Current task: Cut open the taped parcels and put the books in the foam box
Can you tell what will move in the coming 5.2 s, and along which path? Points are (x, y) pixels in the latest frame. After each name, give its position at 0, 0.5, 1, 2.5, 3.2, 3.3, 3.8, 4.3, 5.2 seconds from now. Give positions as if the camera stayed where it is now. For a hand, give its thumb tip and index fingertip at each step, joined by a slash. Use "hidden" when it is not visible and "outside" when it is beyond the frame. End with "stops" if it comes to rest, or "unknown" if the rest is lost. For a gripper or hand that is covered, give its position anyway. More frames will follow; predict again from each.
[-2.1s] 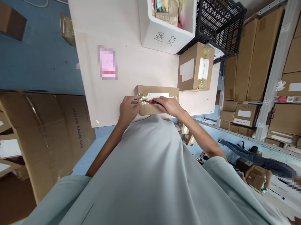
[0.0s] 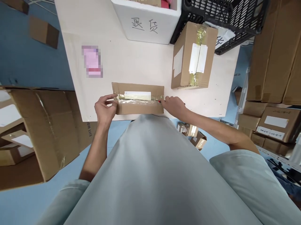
small taped cardboard parcel: (139, 99) (139, 99) (137, 99) (143, 98) stops
red and black utility knife: (162, 102) (168, 102) (168, 105) (162, 100) (130, 111) (130, 111) (136, 124) (174, 107) (170, 104)
left hand: (117, 101)/(117, 95) (118, 101)/(116, 96) (117, 100)/(116, 96) (128, 94)/(127, 86) (128, 96)/(128, 88) (128, 96)/(128, 88) (127, 93)/(128, 86) (125, 94)/(123, 84) (166, 102)/(166, 97)
right hand: (171, 103)/(166, 103) (180, 105)/(172, 104) (168, 105)/(165, 104) (160, 103)/(161, 97) (127, 115)/(131, 104) (127, 114)/(131, 105) (132, 127)/(134, 116) (171, 107)/(172, 107) (169, 106)/(166, 101)

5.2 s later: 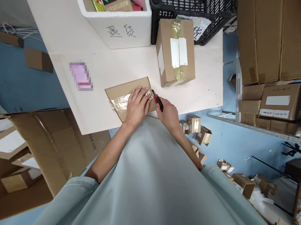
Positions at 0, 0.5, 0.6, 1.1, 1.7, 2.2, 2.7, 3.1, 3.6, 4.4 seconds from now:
small taped cardboard parcel: (131, 99) (129, 100) (129, 99) (131, 101) (103, 103) (126, 102) (138, 100) (135, 100) (137, 99) (140, 101)
red and black utility knife: (158, 101) (153, 97) (153, 96) (157, 107) (153, 100) (159, 103) (137, 103) (126, 104) (125, 103) (169, 98)
left hand: (153, 100)/(154, 95) (150, 101)/(153, 95) (149, 101)/(153, 96) (147, 102)/(153, 97) (103, 114)/(93, 100) (105, 109)/(99, 101) (119, 106)/(119, 101) (119, 105)/(119, 101) (120, 106)/(120, 100) (122, 105)/(119, 100)
right hand: (157, 103)/(154, 99) (155, 104)/(155, 94) (155, 105)/(155, 95) (160, 116)/(162, 107) (150, 97)/(151, 99) (156, 100)/(158, 100) (137, 106)/(138, 101) (130, 105)/(130, 102) (133, 102)/(131, 102) (180, 99)/(173, 98)

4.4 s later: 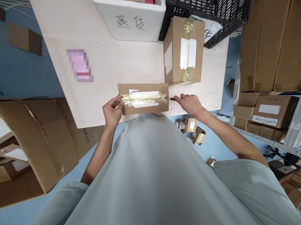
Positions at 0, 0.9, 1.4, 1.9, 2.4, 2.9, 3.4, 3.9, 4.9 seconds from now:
small taped cardboard parcel: (144, 99) (133, 99) (142, 93) (142, 95) (139, 95) (139, 97) (141, 97) (141, 95) (145, 98)
red and black utility knife: (174, 99) (169, 100) (168, 94) (165, 92) (129, 111) (127, 114) (128, 115) (148, 112) (164, 107)
left hand: (125, 102)/(123, 96) (110, 102)/(106, 96) (123, 105)/(124, 99) (115, 89)/(114, 80) (122, 93)/(122, 86) (121, 94)/(123, 88) (120, 92)/(123, 86) (119, 93)/(116, 85) (126, 111)/(129, 102)
right hand: (184, 101)/(177, 99) (168, 101)/(164, 101) (167, 94)/(164, 91) (163, 95)/(163, 90) (126, 114)/(129, 104) (122, 122)/(128, 109) (131, 123)/(132, 111) (148, 113)/(144, 104) unknown

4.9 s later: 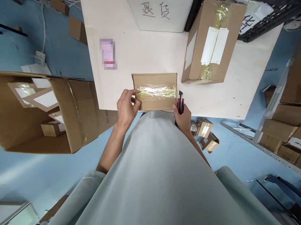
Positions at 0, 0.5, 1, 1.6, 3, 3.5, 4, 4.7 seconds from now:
small taped cardboard parcel: (156, 92) (156, 90) (153, 88) (153, 88) (132, 91) (145, 87) (152, 87) (152, 90)
red and black utility knife: (173, 105) (181, 104) (181, 100) (178, 98) (182, 96) (174, 92) stops
left hand: (136, 102)/(139, 93) (135, 98)/(137, 91) (168, 97)/(175, 91) (168, 97)/(176, 89) (120, 100)/(111, 84) (120, 93)/(119, 86) (129, 89)/(129, 91) (136, 101)/(131, 94)

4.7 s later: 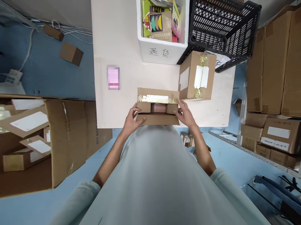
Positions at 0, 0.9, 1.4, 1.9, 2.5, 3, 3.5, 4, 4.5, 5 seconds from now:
small taped cardboard parcel: (158, 107) (158, 99) (159, 100) (159, 101) (155, 100) (154, 102) (156, 106) stops
small pink book: (160, 108) (160, 108) (160, 108) (160, 108) (164, 105) (166, 109) (167, 93) (179, 88) (174, 93) (171, 88)
left hand: (146, 117)/(140, 111) (144, 117)/(133, 103) (157, 112)/(161, 109) (145, 112)/(144, 103) (160, 110)/(162, 103) (163, 108)/(162, 107) (163, 96)/(160, 97) (182, 101)/(176, 97) (167, 100)/(164, 88) (172, 100)/(170, 92)
right hand: (174, 111)/(175, 99) (172, 88)/(171, 86) (167, 110)/(164, 109) (175, 119)/(178, 106) (173, 119)/(176, 106) (172, 119)/(175, 106) (172, 110)/(173, 100) (173, 104)/(171, 92) (184, 110)/(175, 102) (167, 102)/(168, 89)

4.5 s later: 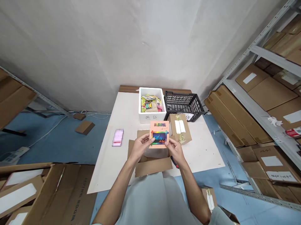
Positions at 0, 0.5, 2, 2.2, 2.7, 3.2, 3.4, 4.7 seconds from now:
small pink book: (159, 134) (159, 133) (164, 132) (162, 136) (165, 137) (163, 136) (162, 140) (156, 117)
left hand: (155, 138)/(154, 134) (160, 140)/(159, 136) (156, 135)/(153, 134) (156, 137)/(154, 136) (157, 138)/(157, 137) (160, 135)/(156, 139) (153, 130)/(154, 136) (152, 123)/(149, 119)
right hand: (165, 141)/(161, 139) (157, 141)/(157, 135) (169, 136)/(165, 133) (168, 139)/(167, 131) (171, 139)/(169, 136) (169, 134)/(171, 143) (176, 130)/(167, 139) (161, 125)/(161, 121)

